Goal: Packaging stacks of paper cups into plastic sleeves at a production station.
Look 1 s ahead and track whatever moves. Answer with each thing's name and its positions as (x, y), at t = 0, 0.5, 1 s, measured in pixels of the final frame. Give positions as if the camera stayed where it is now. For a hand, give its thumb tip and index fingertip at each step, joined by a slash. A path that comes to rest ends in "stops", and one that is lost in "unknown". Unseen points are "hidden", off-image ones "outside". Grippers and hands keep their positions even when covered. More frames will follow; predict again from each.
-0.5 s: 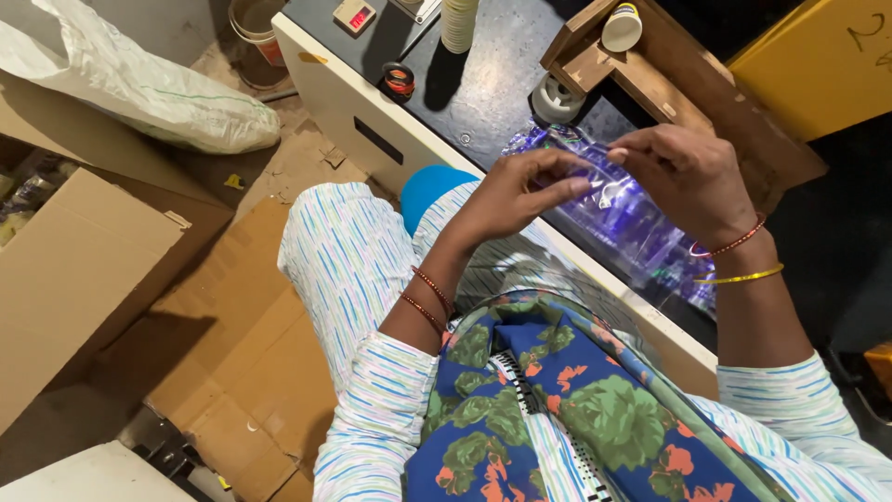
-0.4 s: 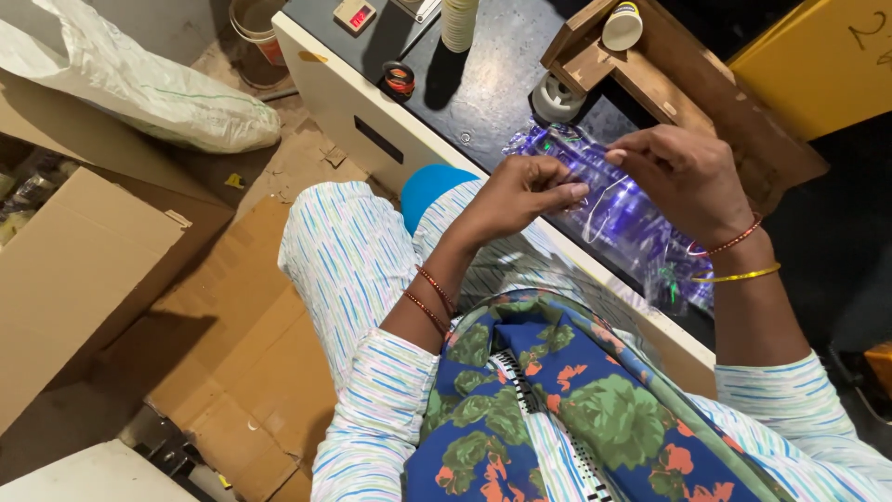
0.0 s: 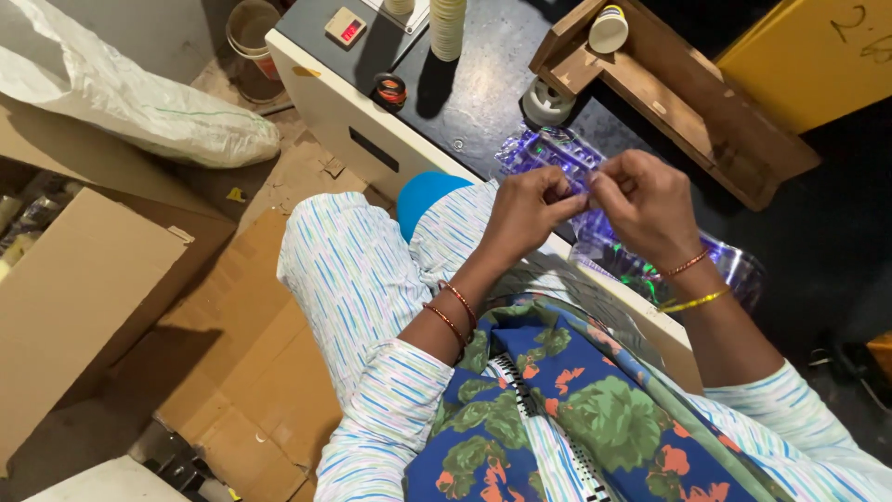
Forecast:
clear plastic sleeve with purple print: (599, 234) (586, 226) (551, 227)
left hand: (587, 197)/(557, 203) (579, 187)/(583, 174) (543, 167)/(539, 176)
right hand: (594, 175)/(607, 176) (596, 188)/(598, 194) (563, 220)/(571, 229)

